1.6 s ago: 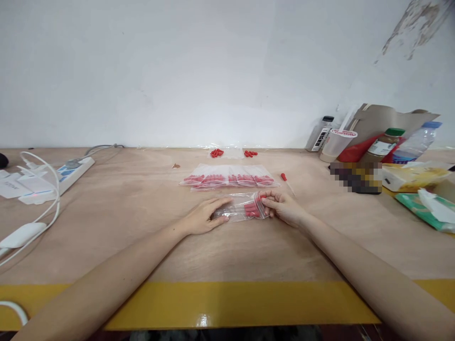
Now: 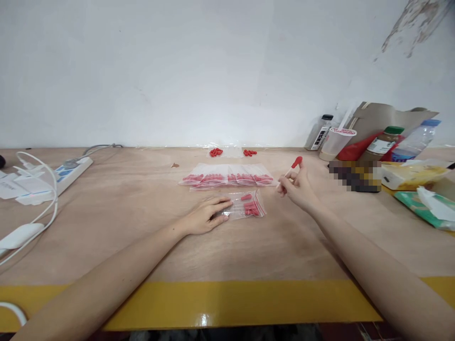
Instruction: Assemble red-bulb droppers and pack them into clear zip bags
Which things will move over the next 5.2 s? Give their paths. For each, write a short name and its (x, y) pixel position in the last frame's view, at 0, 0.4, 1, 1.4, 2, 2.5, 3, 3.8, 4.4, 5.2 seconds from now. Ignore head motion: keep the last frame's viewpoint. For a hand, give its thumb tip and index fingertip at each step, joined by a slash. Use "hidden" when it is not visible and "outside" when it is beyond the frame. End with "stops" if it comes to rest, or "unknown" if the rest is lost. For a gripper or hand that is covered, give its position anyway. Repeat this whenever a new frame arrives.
red-bulb dropper: (289, 172) (272, 186) (255, 195) (247, 199) hidden hidden hidden hidden hidden hidden
left hand: (227, 217)/(235, 203) (227, 218)/(236, 203) (227, 217)/(234, 199) (227, 217)/(233, 197) (226, 217)/(234, 200) (223, 204)/(226, 199) (229, 216)/(236, 202) (226, 219)/(235, 212) (227, 215)/(230, 214) (230, 217)/(231, 216)
right hand: (279, 179)/(291, 162) (262, 187)/(271, 182) (266, 186)/(269, 187) (256, 198)/(260, 197) (262, 196)/(258, 187) (257, 216)/(257, 210) (251, 213)/(251, 214) (262, 220)/(253, 207) (263, 215)/(255, 215) (238, 215)/(239, 217)

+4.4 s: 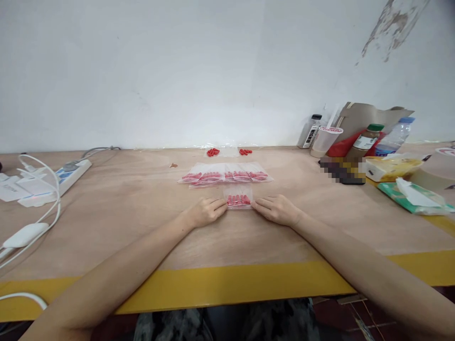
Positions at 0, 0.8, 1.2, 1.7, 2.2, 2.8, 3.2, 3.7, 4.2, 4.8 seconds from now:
clear zip bag of droppers: (239, 197) (236, 196) (237, 198) (236, 197) (233, 197) (235, 198) (274, 201) (288, 181) stops
clear zip bag of droppers: hidden hidden hidden hidden hidden hidden (205, 174) (203, 174) (213, 175) (238, 197)
left hand: (225, 209)/(228, 208) (227, 211)/(229, 210) (227, 208)/(226, 209) (227, 208)/(228, 208) (228, 208)/(230, 209) (229, 213)/(230, 211) (189, 185)/(193, 172) (187, 177)/(190, 176) (204, 183)/(209, 177) (234, 212)/(240, 207)
right hand: (258, 207)/(251, 208) (235, 208)/(236, 210) (243, 209)/(243, 209) (249, 205)/(245, 203) (246, 204)/(244, 205) (248, 206)/(243, 205) (296, 204)/(290, 205) (304, 187)/(304, 191) (300, 186)/(298, 185) (256, 212)/(249, 212)

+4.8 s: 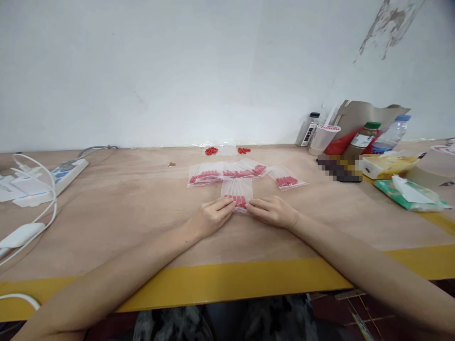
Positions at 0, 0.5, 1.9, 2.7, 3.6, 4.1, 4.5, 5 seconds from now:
left hand: (233, 210)/(238, 206) (227, 214)/(230, 212) (224, 207)/(226, 205) (223, 205)/(225, 205) (233, 207)/(234, 207) (224, 204)/(228, 204) (216, 201)/(222, 200) (224, 210)/(231, 210)
right hand: (255, 210)/(248, 210) (257, 208)/(254, 208) (232, 205)/(233, 206) (245, 206)/(242, 204) (241, 205)/(240, 207) (244, 203)/(242, 205) (248, 202)/(247, 204) (242, 206)/(238, 197)

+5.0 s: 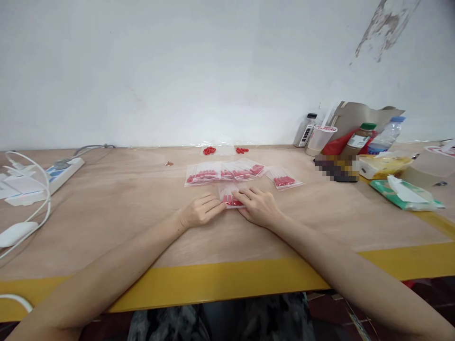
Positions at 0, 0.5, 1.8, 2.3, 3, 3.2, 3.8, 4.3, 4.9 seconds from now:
clear zip bag of droppers: (231, 195) (282, 161) (278, 172) stops
clear zip bag of droppers: (251, 170) (251, 170) (238, 171) (234, 176) (235, 178) (235, 179) (234, 179) (233, 180) (236, 177)
pile of filled zip bags: (223, 171) (223, 171) (186, 171) (179, 167) stops
left hand: (221, 210)/(228, 209) (218, 189)/(217, 172) (213, 178)/(218, 173) (222, 194)/(226, 187) (223, 189)/(225, 189) (223, 189)/(225, 189) (225, 188)/(226, 187) (238, 189)/(239, 189) (224, 185)/(227, 185)
right hand: (239, 205)/(235, 196) (286, 166)/(287, 163) (239, 176)/(239, 175) (255, 190)/(246, 184) (251, 185)/(251, 191) (251, 185)/(251, 190) (249, 185)/(248, 188) (243, 188)/(242, 189) (251, 185)/(246, 187)

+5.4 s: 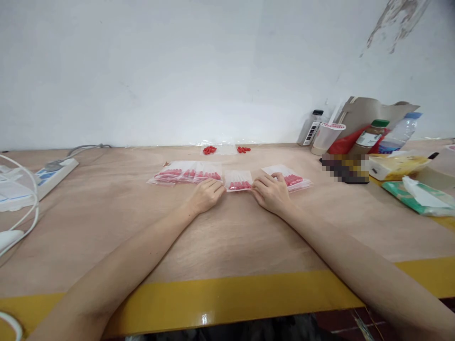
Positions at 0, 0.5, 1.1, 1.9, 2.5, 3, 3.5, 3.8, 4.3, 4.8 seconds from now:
clear zip bag of droppers: (239, 181) (256, 177) (264, 176) (268, 174) stops
clear zip bag of droppers: (208, 171) (209, 173) (221, 180) (230, 181) (232, 182) (232, 181) (229, 181) (230, 182) (231, 179) (237, 185)
left hand: (226, 190)/(223, 193) (212, 185)/(213, 174) (222, 188)/(226, 186) (222, 193)/(229, 188) (219, 191)/(219, 194) (226, 190)/(228, 189) (233, 192)/(233, 192) (229, 191)/(230, 191) (223, 187)/(219, 189) (225, 196)/(231, 194)
right hand: (253, 188)/(253, 188) (270, 178)/(261, 177) (276, 184)/(275, 184) (247, 188)/(248, 192) (250, 188)/(251, 192) (242, 187)/(244, 191) (236, 190)/(237, 192) (242, 187)/(241, 191) (245, 186)/(251, 189) (240, 193)/(235, 185)

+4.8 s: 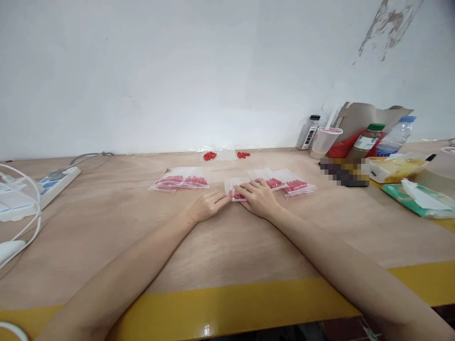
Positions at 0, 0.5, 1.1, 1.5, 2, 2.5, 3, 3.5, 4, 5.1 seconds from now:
clear zip bag of droppers: (237, 190) (268, 180) (265, 178) stops
clear zip bag of droppers: (195, 178) (196, 179) (231, 190) (230, 186) (229, 188) (228, 188) (228, 187) (225, 189) (224, 190) (229, 189)
left hand: (226, 201)/(232, 199) (199, 187)/(203, 179) (234, 206)/(235, 188) (224, 200)/(227, 196) (220, 198)/(224, 197) (218, 195)/(218, 198) (220, 197)/(221, 195) (229, 200)/(231, 200) (222, 199)/(227, 199) (214, 200)/(224, 198)
right hand: (241, 198)/(236, 190) (286, 171)/(276, 165) (254, 195)/(248, 189) (246, 196)/(244, 197) (249, 193)/(245, 196) (247, 194)/(249, 199) (244, 195)/(243, 198) (234, 199)/(233, 200) (240, 197)/(238, 201) (240, 202)/(238, 195)

